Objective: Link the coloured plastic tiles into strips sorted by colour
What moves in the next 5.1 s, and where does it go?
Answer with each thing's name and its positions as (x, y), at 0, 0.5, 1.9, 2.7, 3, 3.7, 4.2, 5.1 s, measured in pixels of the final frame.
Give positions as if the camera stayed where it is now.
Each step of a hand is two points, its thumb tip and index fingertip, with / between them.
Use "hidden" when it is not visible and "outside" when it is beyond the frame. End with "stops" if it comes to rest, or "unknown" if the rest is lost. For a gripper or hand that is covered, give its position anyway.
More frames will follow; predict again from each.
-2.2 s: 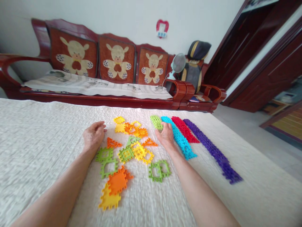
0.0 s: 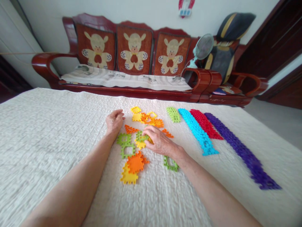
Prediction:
green window tile: (142, 136) (140, 138) (175, 129) (176, 119) stops
green window tile: (124, 139) (124, 139) (124, 139) (124, 139) (124, 139) (124, 139) (124, 139) (145, 120)
green frame tile: (128, 151) (128, 151) (128, 151) (128, 151) (128, 151) (128, 151) (128, 151) (148, 127)
left hand: (121, 115)/(123, 111) (122, 114)/(123, 111) (122, 115)/(123, 111) (122, 115)/(123, 112) (122, 115)/(123, 112) (117, 114)/(119, 110) (113, 114)/(113, 109) (126, 112)/(127, 110)
right hand: (147, 140)/(142, 137) (147, 142)/(141, 139) (175, 136)/(175, 127) (174, 121)/(181, 114) (173, 121)/(180, 116) (154, 125)/(151, 125) (132, 146)/(128, 144) (153, 123)/(146, 123)

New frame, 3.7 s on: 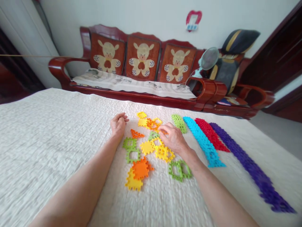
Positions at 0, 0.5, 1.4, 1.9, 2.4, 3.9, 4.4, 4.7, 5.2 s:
green window tile: (130, 144) (130, 144) (151, 126) (141, 121) (142, 126) (141, 124) (142, 124) (149, 125) (155, 133)
green frame tile: (134, 155) (133, 156) (154, 133) (159, 127) (169, 129) (186, 134) (185, 133) (187, 131) (187, 131)
left hand: (124, 118)/(126, 114) (120, 118)/(120, 113) (133, 117)/(134, 115) (138, 118)/(138, 117) (141, 122)/(140, 121) (140, 121)/(139, 120) (140, 122)/(139, 120) (148, 124)/(145, 122) (153, 131)/(152, 129)
right hand: (160, 132)/(157, 131) (138, 151)/(133, 149) (158, 129)/(152, 129) (161, 127)/(155, 121) (172, 127)/(169, 126) (182, 135)/(186, 131) (180, 135)/(186, 131) (182, 133)/(181, 129) (165, 138)/(162, 130)

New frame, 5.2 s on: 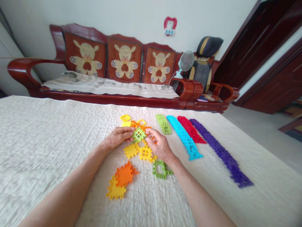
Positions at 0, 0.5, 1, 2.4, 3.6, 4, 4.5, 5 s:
green window tile: (138, 135) (142, 135) (168, 133) stops
green frame tile: (168, 166) (168, 166) (168, 166) (168, 166) (178, 161) (178, 169) (176, 170) (173, 147)
left hand: (135, 134)/(136, 131) (137, 135)/(138, 134) (116, 122)/(115, 119) (118, 124)/(117, 122) stops
right hand: (148, 139)/(145, 131) (149, 138)/(144, 134) (172, 133)/(169, 128) (164, 134)/(169, 127) (180, 164)/(173, 153) (176, 175)/(169, 160) (170, 171)/(171, 159) (170, 151)/(169, 140)

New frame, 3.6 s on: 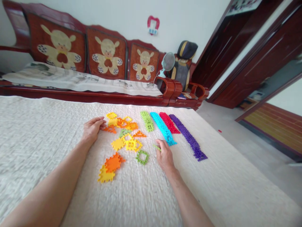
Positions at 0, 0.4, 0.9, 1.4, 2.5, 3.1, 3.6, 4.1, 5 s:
green frame tile: (158, 148) (156, 154) (156, 154) (154, 137) (150, 132) stops
green frame tile: (143, 157) (143, 157) (143, 157) (143, 157) (143, 157) (142, 156) (144, 150) (150, 145) (153, 132)
right hand: (159, 150)/(154, 142) (156, 158)/(151, 148) (151, 156)/(152, 147) (151, 141)/(151, 132) (148, 133)/(146, 131) (141, 158)/(140, 153) (147, 147)/(146, 151) (150, 147)/(151, 138) (150, 134)/(154, 128)

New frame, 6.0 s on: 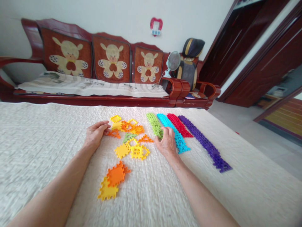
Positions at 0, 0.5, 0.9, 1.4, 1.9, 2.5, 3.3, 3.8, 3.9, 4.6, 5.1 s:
green triangle tile: (129, 137) (129, 137) (130, 136) (127, 137) (158, 134) (161, 137) (164, 139) stops
orange square tile: (138, 129) (138, 129) (138, 129) (138, 129) (138, 129) (138, 129) (129, 130) (124, 137) (124, 137) (124, 142) (124, 142)
yellow frame tile: (133, 122) (133, 122) (133, 122) (133, 122) (133, 122) (133, 122) (133, 122) (132, 125) (131, 125) (129, 129) (129, 131)
orange frame tile: (126, 126) (126, 126) (126, 126) (126, 126) (126, 126) (126, 126) (125, 126) (122, 128) (122, 129) (120, 133) (120, 133)
left hand: (108, 125)/(108, 123) (108, 125)/(109, 123) (108, 125)/(109, 123) (108, 125)/(109, 123) (108, 125)/(109, 123) (108, 125)/(108, 122) (103, 123)/(104, 119) (104, 125)/(107, 121) (102, 125)/(106, 121) (101, 126)/(104, 121) (94, 123)/(98, 118)
right hand: (158, 136)/(160, 128) (152, 135)/(149, 131) (125, 138)/(129, 134) (123, 142)/(127, 133) (152, 137)/(157, 129) (156, 138)/(157, 131) (126, 135)/(130, 126) (129, 120)/(129, 117) (126, 121)/(125, 120) (131, 119)/(126, 121) (129, 121)/(126, 120)

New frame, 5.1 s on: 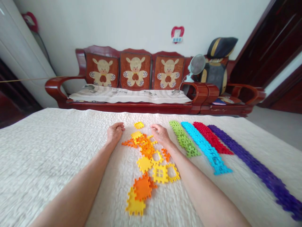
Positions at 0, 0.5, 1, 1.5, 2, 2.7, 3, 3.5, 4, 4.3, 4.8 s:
yellow square tile: (139, 125) (144, 120) (153, 126) (159, 124) (160, 123) (160, 123) (160, 123) hidden hidden hidden hidden
yellow square tile: (137, 135) (137, 135) (137, 135) (137, 135) (137, 135) (136, 133) (135, 134) (158, 121) stops
right hand: (152, 129)/(148, 127) (146, 120)/(143, 121) (151, 128)/(154, 122) (162, 128)/(159, 119) (162, 127)/(159, 124) (135, 138)/(137, 131) (133, 138)/(137, 133) (157, 123)/(161, 120) (157, 124)/(162, 122) stops

